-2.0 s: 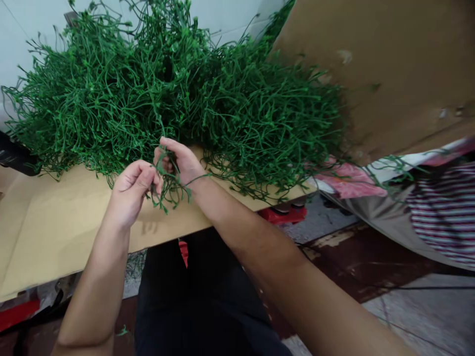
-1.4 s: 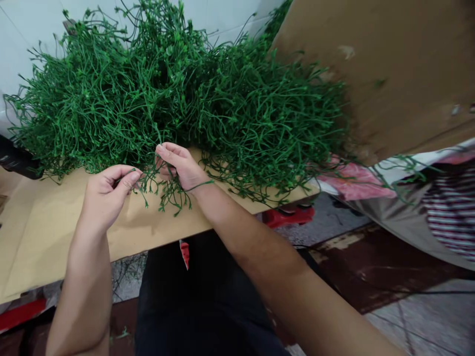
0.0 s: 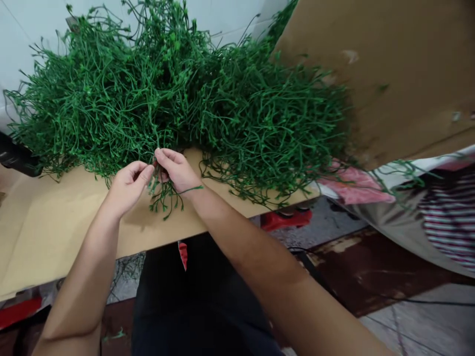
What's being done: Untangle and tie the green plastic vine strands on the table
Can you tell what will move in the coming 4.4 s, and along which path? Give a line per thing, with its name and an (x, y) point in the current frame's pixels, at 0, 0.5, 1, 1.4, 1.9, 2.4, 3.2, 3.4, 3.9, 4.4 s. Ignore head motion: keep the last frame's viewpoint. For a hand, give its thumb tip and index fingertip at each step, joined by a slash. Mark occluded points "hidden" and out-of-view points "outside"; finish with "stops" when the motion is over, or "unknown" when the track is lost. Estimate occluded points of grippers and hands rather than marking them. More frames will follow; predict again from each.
green plastic vine strand: (161, 182) (162, 183) (159, 185) (156, 183) (154, 184) (155, 181) (167, 187) (191, 168) (162, 179) (160, 182)
left hand: (156, 166)/(152, 179) (149, 162)/(142, 179) (153, 168)/(147, 175) (144, 161)/(146, 166) (150, 161)/(146, 167) (152, 165)/(146, 169) (139, 160)/(138, 178) (118, 153)/(120, 182) (152, 168)/(152, 172) (150, 165)/(151, 175)
right hand: (150, 150)/(157, 165) (151, 157)/(155, 167) (144, 169)/(158, 175) (150, 167)/(155, 167) (145, 169)/(157, 168) (151, 167)/(159, 166) (149, 157)/(166, 172) (177, 131)/(186, 153) (139, 168)/(152, 163) (146, 171)/(156, 168)

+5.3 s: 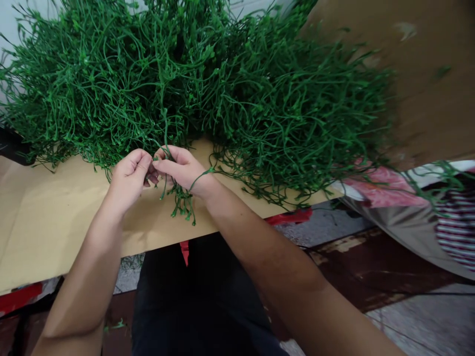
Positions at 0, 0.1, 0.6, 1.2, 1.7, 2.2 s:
left hand: (153, 154)/(151, 167) (154, 155)/(151, 169) (149, 155)/(147, 170) (127, 157)/(118, 164) (150, 167)/(150, 173) (162, 172)/(161, 175)
right hand: (146, 163)/(159, 163) (144, 165)/(160, 163) (148, 166)/(157, 167) (146, 165)/(149, 165) (155, 159)/(151, 165) (157, 167)/(158, 172)

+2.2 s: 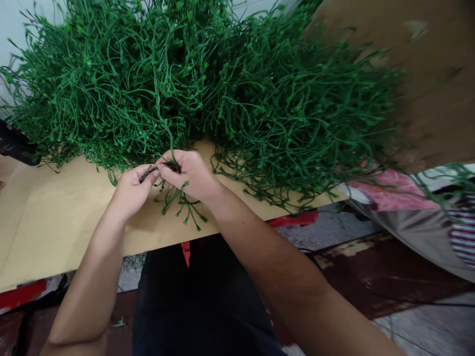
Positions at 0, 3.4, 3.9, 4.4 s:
green plastic vine strand: (174, 180) (162, 171) (161, 173) (164, 176)
right hand: (159, 168)/(160, 173) (148, 160)/(152, 170) (147, 161)/(152, 171) (154, 141)/(150, 160)

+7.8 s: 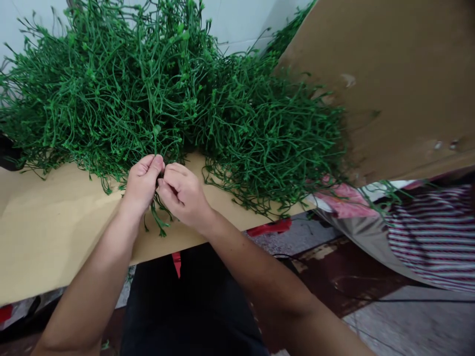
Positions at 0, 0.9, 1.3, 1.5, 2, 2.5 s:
green plastic vine strand: (157, 180) (152, 182) (159, 183) (153, 181) (153, 177) (137, 185)
left hand: (168, 154)/(162, 172) (156, 156)/(169, 153) (169, 154)/(175, 154) (158, 151)/(167, 151) (147, 143)/(158, 153) (131, 148)/(135, 159)
right hand: (162, 179)/(177, 193) (277, 91)/(286, 87) (157, 169)/(165, 159) (148, 168)/(151, 159) (151, 167)/(165, 183) (134, 242)/(149, 253)

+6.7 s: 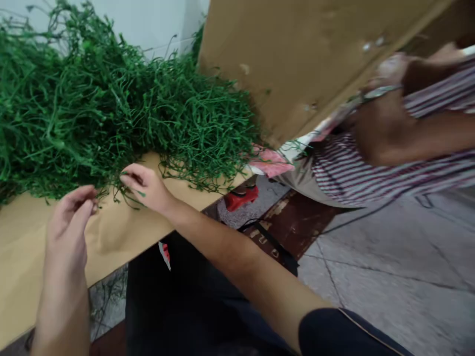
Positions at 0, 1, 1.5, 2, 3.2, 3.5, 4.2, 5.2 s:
green plastic vine strand: (123, 184) (118, 185) (120, 181) (122, 184) (119, 182) (117, 182) (117, 181) (113, 183)
right hand: (117, 180)/(119, 182) (111, 181)/(131, 185) (129, 182)/(130, 182) (128, 184)/(129, 181) (119, 184)/(124, 187) (108, 178)/(126, 183) (108, 162)/(127, 178) (112, 181)/(116, 184)

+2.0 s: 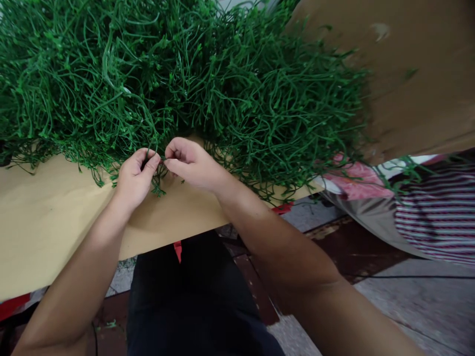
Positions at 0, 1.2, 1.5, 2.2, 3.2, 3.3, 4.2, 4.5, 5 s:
green plastic vine strand: (160, 163) (156, 160) (155, 160) (156, 158) (152, 160) (153, 162) (155, 158) (135, 163) (148, 161)
left hand: (162, 157)/(157, 165) (151, 155)/(152, 159) (158, 157)/(153, 168) (166, 155)/(158, 166) (151, 145)/(162, 167) (151, 147)/(158, 170) (158, 149)/(153, 161) (127, 136)/(121, 155) (150, 144)/(141, 152)
right hand: (166, 164)/(169, 161) (156, 162)/(162, 167) (148, 152)/(166, 162) (152, 132)/(168, 157) (151, 157)/(154, 162) (154, 160)/(158, 161) (164, 153)/(163, 153) (190, 136)/(179, 141) (216, 103)/(217, 107)

